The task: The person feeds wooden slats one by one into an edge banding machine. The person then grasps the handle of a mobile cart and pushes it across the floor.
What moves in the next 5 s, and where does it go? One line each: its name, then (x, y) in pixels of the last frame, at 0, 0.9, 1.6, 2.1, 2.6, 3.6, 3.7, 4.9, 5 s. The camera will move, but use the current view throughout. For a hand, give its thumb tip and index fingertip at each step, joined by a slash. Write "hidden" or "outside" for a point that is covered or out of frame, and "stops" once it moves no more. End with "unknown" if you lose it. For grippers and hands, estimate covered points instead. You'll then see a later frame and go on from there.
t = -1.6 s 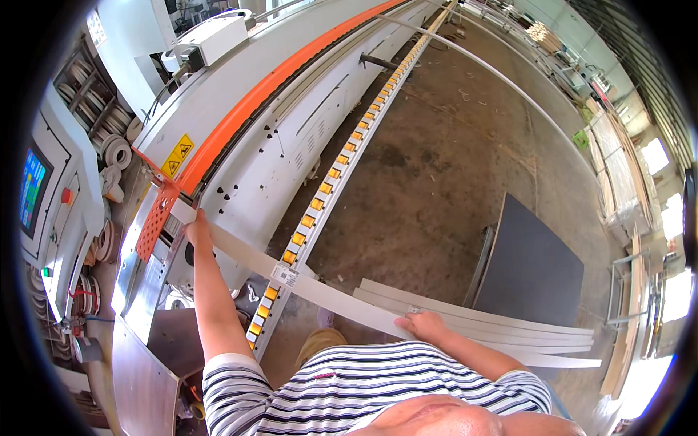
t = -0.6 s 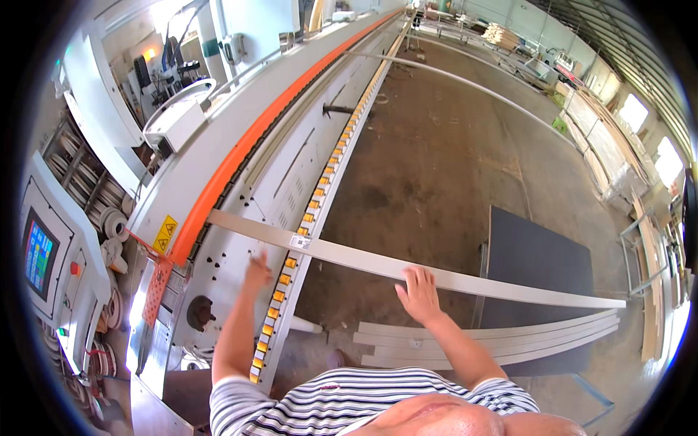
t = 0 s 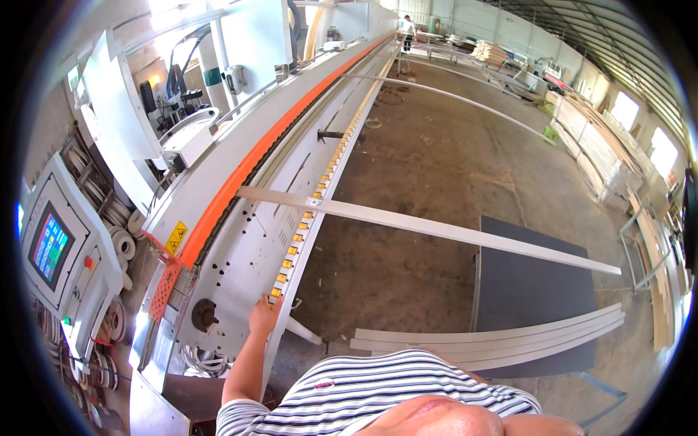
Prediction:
long pale wooden slat: (489, 335) (489, 335) (489, 335) (489, 335) (478, 337) (477, 340) (468, 339) (325, 352) (318, 352)
left hand: (282, 300)/(268, 300) (280, 300)/(264, 301) (277, 299)/(262, 303) (275, 301)/(262, 305) (267, 304)/(254, 309) (272, 332)/(281, 327) (276, 341)/(291, 335) (212, 289)/(205, 305) (209, 287)/(204, 301)
right hand: (411, 359)/(414, 358) (422, 363)/(424, 364) (417, 374)/(420, 375) (409, 382)/(413, 383) (408, 346)/(416, 333) (417, 331)/(422, 337) (413, 329)/(418, 336) (417, 354)/(432, 352) (412, 359)/(427, 355)

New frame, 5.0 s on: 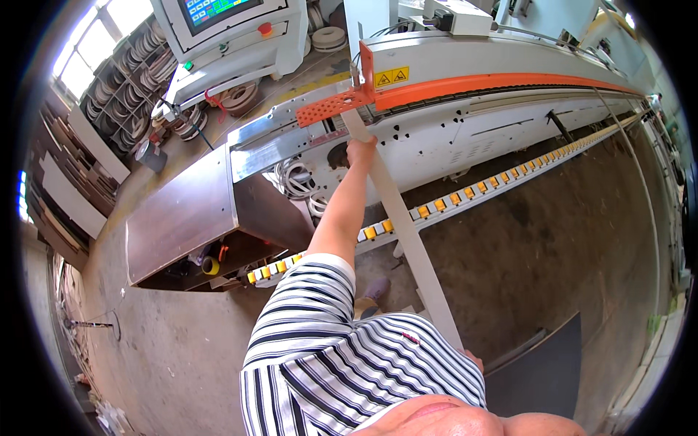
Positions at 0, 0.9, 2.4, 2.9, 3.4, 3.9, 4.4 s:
long pale wooden slat: (432, 292) (431, 264) (609, 261) stops
long pale wooden slat: hidden hidden (455, 378) (458, 380) (459, 330) (434, 301) (430, 294)
left hand: (374, 137)/(355, 143) (375, 132)/(359, 136) (401, 203)/(396, 195) (404, 205)/(398, 199) (414, 226)/(425, 241) (365, 150)/(342, 154) (374, 140)/(354, 141)
right hand: (453, 353)/(461, 361) (461, 347)/(461, 357) (428, 330)/(440, 327) (443, 330)/(446, 335) (447, 280)/(449, 280) (462, 367)/(469, 368) (453, 351)/(460, 358)

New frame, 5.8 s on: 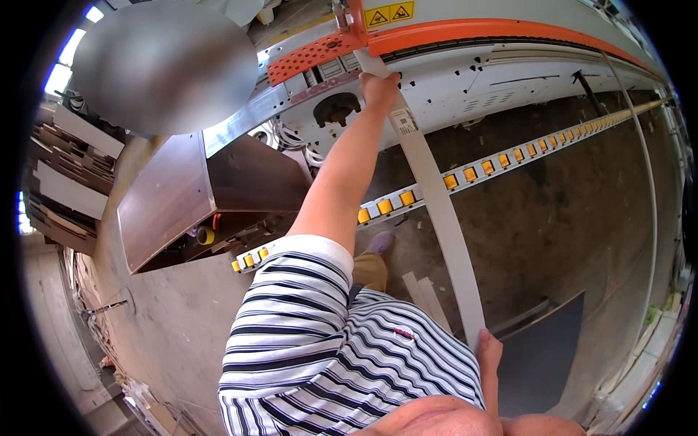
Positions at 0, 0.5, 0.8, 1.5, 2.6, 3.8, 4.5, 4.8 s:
long pale wooden slat: (459, 267) (555, 259) (663, 217) stops
long pale wooden slat: (435, 305) (435, 305) (435, 305) (477, 366) (451, 343) (432, 284) (498, 276) (618, 337)
left hand: (397, 76)/(372, 75) (425, 54)/(418, 53) (453, 113)/(438, 119) (402, 166)/(393, 152) (365, 104)/(341, 108) (366, 82)/(346, 85) (402, 66)/(395, 59) (438, 110)/(423, 112)
right hand: (483, 330)/(479, 339) (531, 296)/(527, 299) (482, 300)/(490, 298) (431, 293)/(428, 297) (460, 356)/(463, 360) (456, 352)/(457, 354) (503, 324)/(500, 328) (461, 303)/(475, 300)

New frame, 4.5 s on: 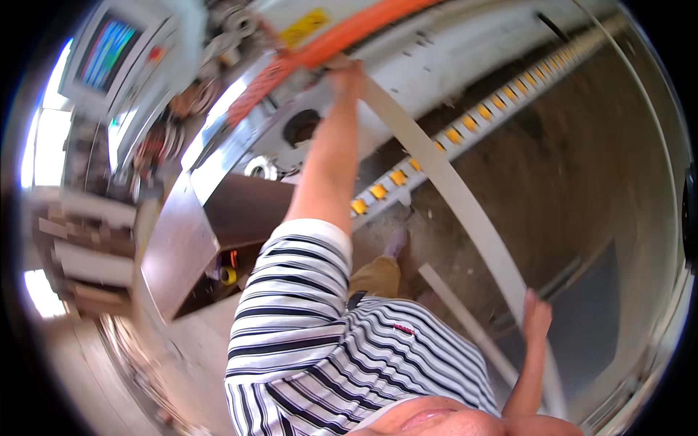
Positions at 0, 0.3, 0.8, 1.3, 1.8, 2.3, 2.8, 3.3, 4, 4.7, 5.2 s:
long pale wooden slat: (491, 245) (681, 154) stops
long pale wooden slat: (485, 343) (485, 343) (477, 341) (508, 348) (449, 318) (434, 273) (427, 250) (436, 252) (505, 232) (654, 162) (654, 162)
left hand: (356, 66)/(347, 61) (394, 96)/(385, 102) (395, 170)/(383, 155) (397, 234)/(409, 229) (321, 132)/(315, 132) (339, 105)/(315, 114) (327, 96)/(311, 105) (331, 92)/(314, 100) (370, 53)/(360, 63) unknown
right hand: (528, 293)/(528, 299) (479, 282)/(492, 275) (437, 292)/(441, 293) (461, 268)/(465, 267) (472, 337)/(479, 336) (462, 310)/(473, 316) (463, 296)/(476, 305) (470, 295)/(480, 305) (519, 249)/(524, 255) (460, 326)/(464, 322) (440, 342)/(444, 340)

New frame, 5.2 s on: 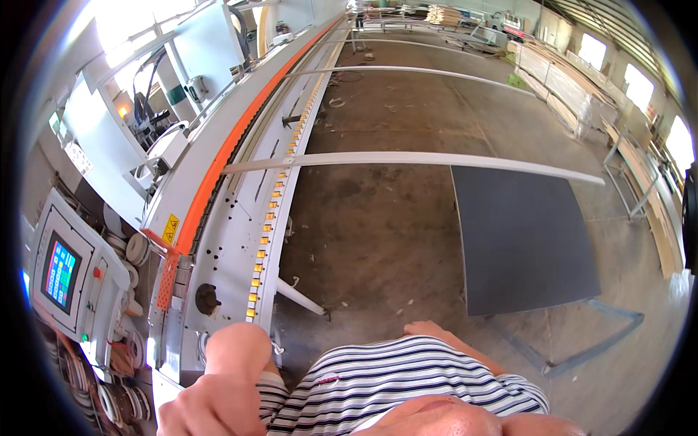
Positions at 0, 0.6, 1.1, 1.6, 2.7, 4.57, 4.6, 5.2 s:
metal cart with dark flat top: (526, 240) (526, 240) (526, 240) (526, 240) (547, 243) (512, 130) (511, 127) (495, 105)
left hand: outside outside (334, 367)/(336, 349) (368, 381)/(365, 378) (526, 346)/(539, 324) (511, 160)/(510, 151) (510, 157)/(509, 148) (495, 122)/(493, 116)
right hand: (405, 337)/(409, 335) (378, 356)/(382, 353) (388, 368)/(394, 364) (520, 351)/(528, 347) (552, 328)/(547, 331) (564, 158)/(567, 165) (562, 155)/(566, 163) (543, 124)/(545, 131)

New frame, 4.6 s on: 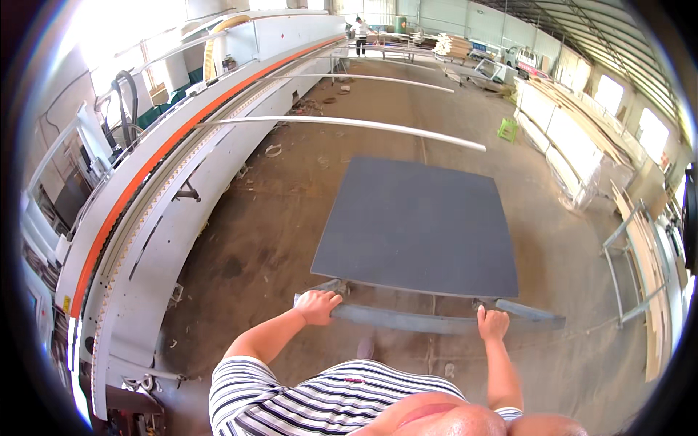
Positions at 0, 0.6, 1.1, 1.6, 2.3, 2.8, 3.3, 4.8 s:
metal cart with dark flat top: (419, 225) (419, 167) (426, 142) (419, 123) (412, 106) (415, 98) (416, 92) (413, 77)
left hand: (332, 317)/(337, 300) (361, 230)/(362, 217) (371, 187)/(372, 176) (373, 156)/(374, 148) (371, 126)/(373, 121) (374, 116)/(375, 111) (378, 108)/(379, 103) (384, 89)/(384, 86)
right hand: (482, 307)/(488, 318) (480, 224)/(484, 236) (466, 180)/(471, 189) (458, 151)/(462, 159) (444, 126)/(447, 132) (439, 114)/(443, 122) (437, 105)/(441, 111) (432, 88)/(434, 92)

